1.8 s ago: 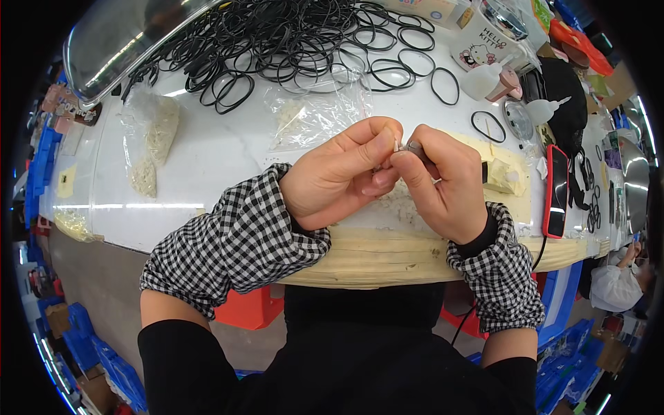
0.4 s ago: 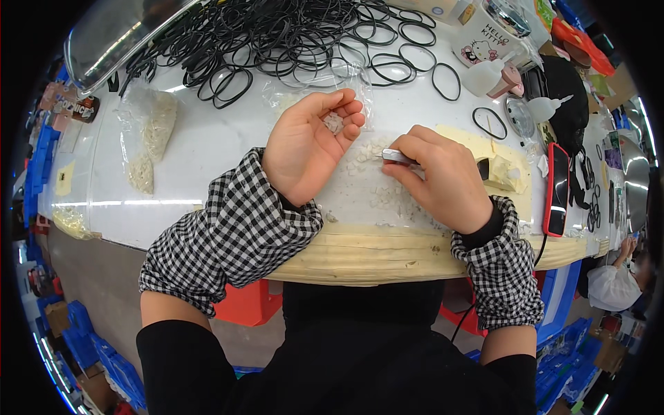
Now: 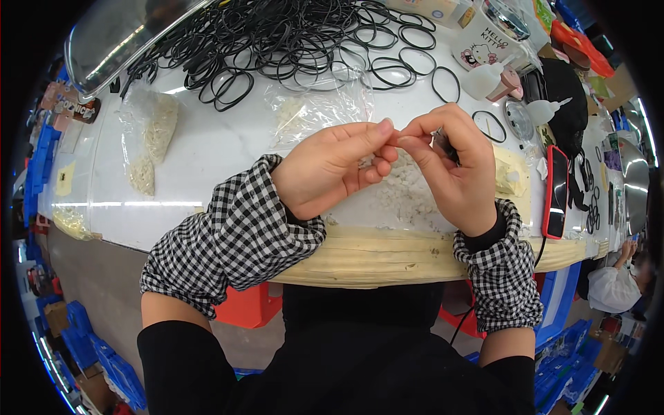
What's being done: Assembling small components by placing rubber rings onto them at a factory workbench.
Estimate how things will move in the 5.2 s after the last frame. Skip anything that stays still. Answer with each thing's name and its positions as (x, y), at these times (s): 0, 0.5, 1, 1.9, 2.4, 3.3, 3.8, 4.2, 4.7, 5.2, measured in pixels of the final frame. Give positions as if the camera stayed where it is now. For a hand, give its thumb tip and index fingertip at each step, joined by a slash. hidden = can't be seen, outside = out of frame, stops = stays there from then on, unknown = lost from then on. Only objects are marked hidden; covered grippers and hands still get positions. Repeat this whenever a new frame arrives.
small metal craft knife: (443, 140) (431, 136) (416, 146) (416, 149) (416, 148) (399, 149) (441, 136) (447, 137) (445, 138) (439, 147)
handful of small white plastic parts: (365, 160) (369, 158) hidden hidden hidden (339, 130) (348, 140) (355, 149) (366, 162) (375, 163)
left hand: (383, 121)/(397, 143) (382, 124)/(397, 140) (384, 134)/(395, 135) (384, 136)/(400, 138) (384, 135)/(402, 139) (346, 99)/(359, 103) (388, 134)/(398, 144) (387, 128)/(398, 141) (385, 129)/(395, 145) (386, 127)/(402, 145)
right hand: (407, 142)/(412, 133) (397, 152)/(421, 148) (391, 155)/(419, 160) (390, 159)/(413, 166) (388, 159)/(418, 164) (397, 161)/(408, 154) (406, 138)/(413, 134) (408, 140)/(412, 139) (407, 141)/(412, 132) (397, 143)/(408, 145)

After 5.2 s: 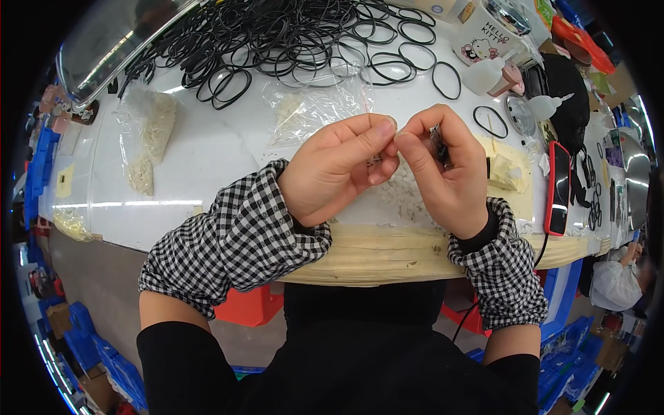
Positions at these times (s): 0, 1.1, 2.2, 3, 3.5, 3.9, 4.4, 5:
small metal craft knife: (439, 142) (413, 141) (409, 147) (427, 129) (451, 129) (444, 140) (440, 151) (441, 163)
tiny white plastic part: hidden hidden hidden (365, 110) (380, 129) (399, 133) stops
left hand: (384, 123)/(401, 141) (382, 123)/(402, 147) (351, 104)/(361, 105) (355, 107)/(361, 101) (369, 119)/(378, 115) (386, 133)/(389, 140) (386, 128)/(398, 139) (386, 126)/(402, 140)
right hand: (396, 139)/(407, 140) (391, 150)/(415, 153) (398, 160)/(407, 151) (416, 137)/(421, 127) (413, 131)/(403, 114) (415, 137)/(412, 113) (416, 142)/(407, 112) (420, 144)/(409, 122)

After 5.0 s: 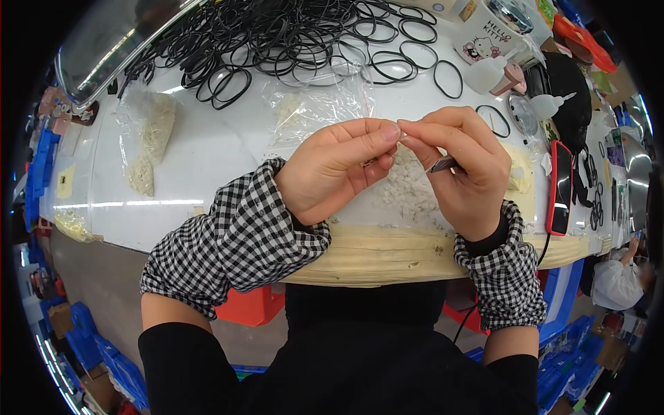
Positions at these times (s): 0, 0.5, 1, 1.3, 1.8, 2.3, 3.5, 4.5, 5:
small metal craft knife: (443, 164) (425, 141) (419, 145) (419, 146) (421, 148) (422, 149) (431, 135) (416, 140) (416, 139)
right hand: (421, 144)/(411, 122) (394, 154)/(425, 156) (392, 155)/(425, 162) (395, 156)/(426, 166) (399, 159)/(423, 168) (402, 162)/(431, 167) (408, 136)/(418, 127) (391, 150)/(417, 156) (393, 150)/(417, 155)

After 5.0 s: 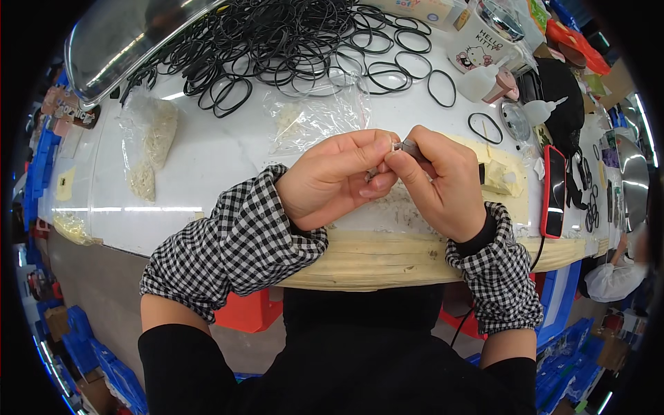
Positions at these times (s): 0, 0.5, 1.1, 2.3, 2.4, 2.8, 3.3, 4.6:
small metal craft knife: (410, 147) (411, 149) (440, 132) (440, 136) (439, 139) (441, 144) (428, 133) (442, 158)
handful of small white plastic parts: (371, 173) (373, 174) (353, 154) (359, 165) (360, 166) (357, 160) (362, 161) hidden
left hand: (384, 133)/(397, 162) (384, 134)/(397, 162) (368, 122)/(381, 132) (380, 129)/(397, 147) (380, 131)/(397, 149) (378, 128)/(392, 140) (380, 126)/(391, 146) (384, 133)/(396, 140)
right hand: (388, 158)/(411, 162) (387, 159)/(414, 166) (414, 131)/(440, 154) (405, 137)/(406, 132) (405, 138)/(406, 131) (405, 142)/(407, 134) (397, 153)/(417, 143) (416, 154)/(398, 126)

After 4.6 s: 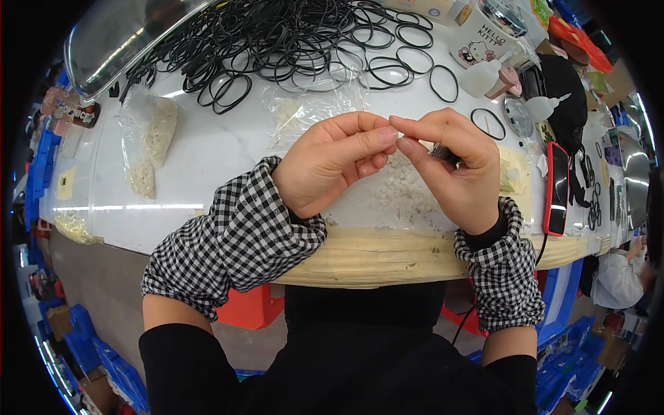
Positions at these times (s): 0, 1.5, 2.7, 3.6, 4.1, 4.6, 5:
small metal craft knife: (444, 154) (415, 141) (417, 143) (375, 179) (442, 143) (439, 158) (421, 133)
handful of small white plastic parts: hidden hidden hidden (331, 127) (363, 164) (366, 162) (370, 161)
left hand: (385, 129)/(397, 136) (383, 133)/(396, 139) (383, 135)/(396, 142) (341, 98)/(348, 99) (383, 131)/(399, 145) (380, 125)/(396, 138) (382, 123)/(394, 144)
right hand: (417, 150)/(399, 121) (393, 151)/(419, 156) (394, 153)/(420, 158) (380, 190)/(387, 178) (412, 143)/(410, 129) (419, 151)/(402, 122) (393, 155)/(419, 146)

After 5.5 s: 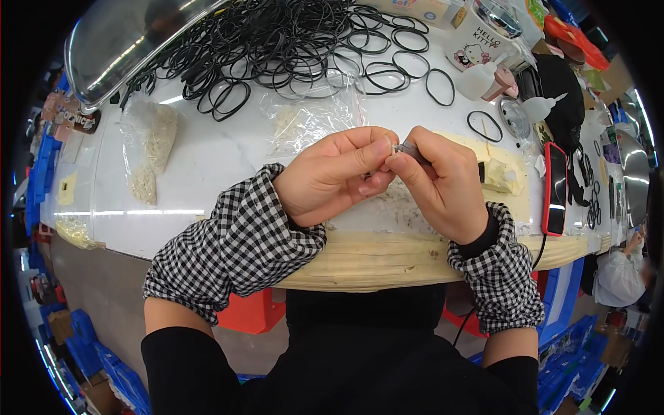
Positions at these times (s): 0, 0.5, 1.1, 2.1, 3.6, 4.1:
small metal craft knife: (413, 146) (409, 153) (410, 154) (372, 180) (430, 145) (442, 157)
handful of small white plastic parts: (367, 175) hidden hidden (331, 135) (362, 172) (361, 168)
left hand: (383, 139)/(396, 158) (380, 142)/(397, 158) (383, 143)/(394, 162) (342, 106)/(353, 105) (381, 134)/(395, 154) (377, 131)/(393, 147)

